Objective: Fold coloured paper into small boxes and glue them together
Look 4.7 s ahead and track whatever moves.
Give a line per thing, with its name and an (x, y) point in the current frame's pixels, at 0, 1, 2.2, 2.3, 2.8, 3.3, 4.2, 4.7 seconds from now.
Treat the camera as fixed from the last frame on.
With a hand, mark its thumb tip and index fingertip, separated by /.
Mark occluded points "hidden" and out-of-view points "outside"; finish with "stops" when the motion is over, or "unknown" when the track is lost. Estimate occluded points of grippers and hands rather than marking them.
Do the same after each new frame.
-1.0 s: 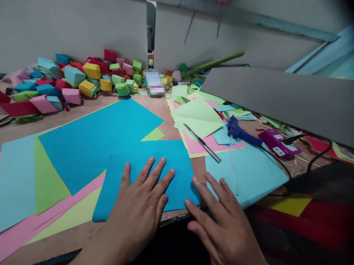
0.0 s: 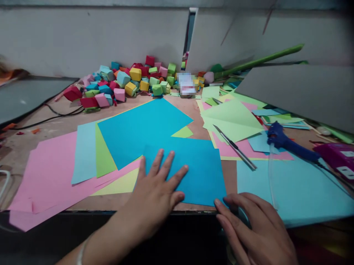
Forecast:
left hand: (185, 193)/(189, 169) (153, 185)/(157, 188) (143, 198)/(149, 195) (144, 195)/(149, 193) (145, 189)/(147, 187) (144, 185)/(146, 187) (164, 193)/(170, 198) (170, 185)/(184, 174)
right hand: (225, 216)/(217, 201) (206, 202)/(199, 186) (206, 193)/(201, 195) (206, 190)/(202, 194) (201, 184)/(203, 193) (199, 183)/(205, 195) (198, 180)/(200, 191) (189, 186)/(205, 186)

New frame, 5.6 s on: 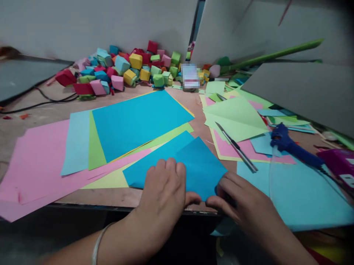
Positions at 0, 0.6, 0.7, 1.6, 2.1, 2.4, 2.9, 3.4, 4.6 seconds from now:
folded blue paper sheet: (183, 168) (179, 170) (175, 161) (177, 169) (180, 169) (186, 178) (185, 172) (185, 158) (177, 159)
left hand: (195, 195)/(178, 181) (150, 203)/(139, 180) outside/(196, 197) (144, 211)/(150, 189) (162, 190)/(160, 178) (145, 190)/(154, 182) (135, 182)/(148, 174) (138, 173)/(140, 165) (139, 173)/(140, 179)
right hand: (207, 195)/(222, 201) (206, 196)/(222, 201) (207, 195)/(220, 200) (206, 196)/(222, 202) (212, 201)/(208, 199) (238, 226)/(226, 175) (217, 177)/(202, 173) (210, 172)/(214, 167) (207, 172)/(206, 178)

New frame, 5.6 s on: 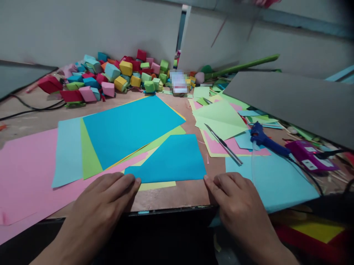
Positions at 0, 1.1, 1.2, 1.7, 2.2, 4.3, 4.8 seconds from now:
folded blue paper sheet: (173, 160) (170, 162) (170, 162) (177, 161) (184, 177) (137, 120) (145, 117)
slim metal craft knife: (223, 144) (223, 144) (223, 144) (223, 144) (226, 147) (247, 116) (192, 111)
left hand: (129, 196)/(140, 185) (94, 201)/(111, 183) (106, 194)/(119, 173) (148, 180)/(154, 161) (140, 184)/(147, 184) (154, 119)/(162, 118) (148, 114)/(155, 119)
right hand: (218, 187)/(205, 179) (219, 186)/(204, 179) (218, 185)/(204, 178) (235, 167)/(229, 157) (249, 163)/(238, 158) (269, 130)/(266, 129) (195, 110)/(190, 114)

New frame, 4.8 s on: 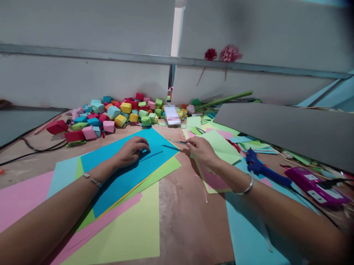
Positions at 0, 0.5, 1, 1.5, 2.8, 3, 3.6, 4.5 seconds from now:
slim metal craft knife: (185, 143) (179, 151) (176, 153) (177, 156) (170, 160) (168, 161) (163, 164) (156, 164)
left hand: (144, 149)/(150, 153) (152, 155)/(156, 146) (152, 157)/(160, 154) (154, 159)/(164, 159) unknown
right hand: (188, 143)/(184, 146) (184, 151)/(178, 152) (180, 152)/(178, 155) (181, 151)/(186, 155) (174, 162)/(172, 162) (174, 164)/(166, 161) (166, 165)/(160, 165) (163, 169)/(155, 165)

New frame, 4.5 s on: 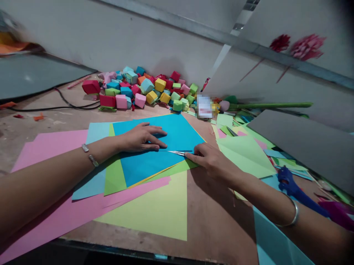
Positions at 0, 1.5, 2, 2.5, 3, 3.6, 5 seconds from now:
folded blue paper sheet: (163, 140) (163, 140) (163, 140) (163, 140) (163, 140) (153, 133) (171, 153)
slim metal craft knife: (185, 153) (171, 153) (152, 154) (135, 164) (214, 150) (234, 166) (234, 166)
long blue paper strip: hidden hidden hidden (170, 150) (170, 150) (202, 141) (258, 160)
left hand: (158, 148)/(166, 148) (156, 144)/(166, 148) (156, 145)/(166, 146) (157, 144)/(168, 143) (158, 151)/(173, 137) (156, 125)/(161, 122) (161, 162)/(165, 164)
right hand: (194, 160)/(183, 153) (180, 159)/(169, 153) (155, 154)/(154, 153) (149, 165)/(148, 162) (210, 150)/(205, 146) (222, 144)/(221, 148) (198, 172)/(193, 168)

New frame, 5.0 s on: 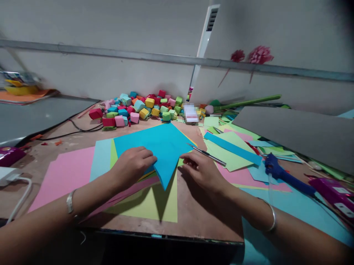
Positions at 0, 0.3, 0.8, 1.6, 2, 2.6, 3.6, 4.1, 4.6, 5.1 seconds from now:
folded blue paper sheet: (165, 156) (160, 165) (159, 156) (159, 154) (158, 153) (161, 153) (162, 154) stops
slim metal craft knife: (209, 155) (209, 155) (209, 155) (209, 155) (209, 155) (209, 155) (192, 160) (188, 162) stops
left hand: (151, 160)/(155, 163) (142, 174)/(149, 177) (147, 171)/(148, 173) (147, 163)/(141, 144) (156, 169)/(157, 171) (163, 156)/(156, 154) (166, 157)/(164, 154) (168, 153)/(175, 155) (174, 157)/(179, 149) (175, 157)/(180, 149)
right hand: (181, 164)/(178, 162) (176, 165)/(178, 171) (178, 162)/(177, 166) (171, 161)/(180, 162) (171, 166)/(171, 168) (182, 163)/(182, 165) (204, 160)/(198, 163) (198, 164)/(186, 161) (199, 170)/(185, 163) (197, 169)/(182, 164)

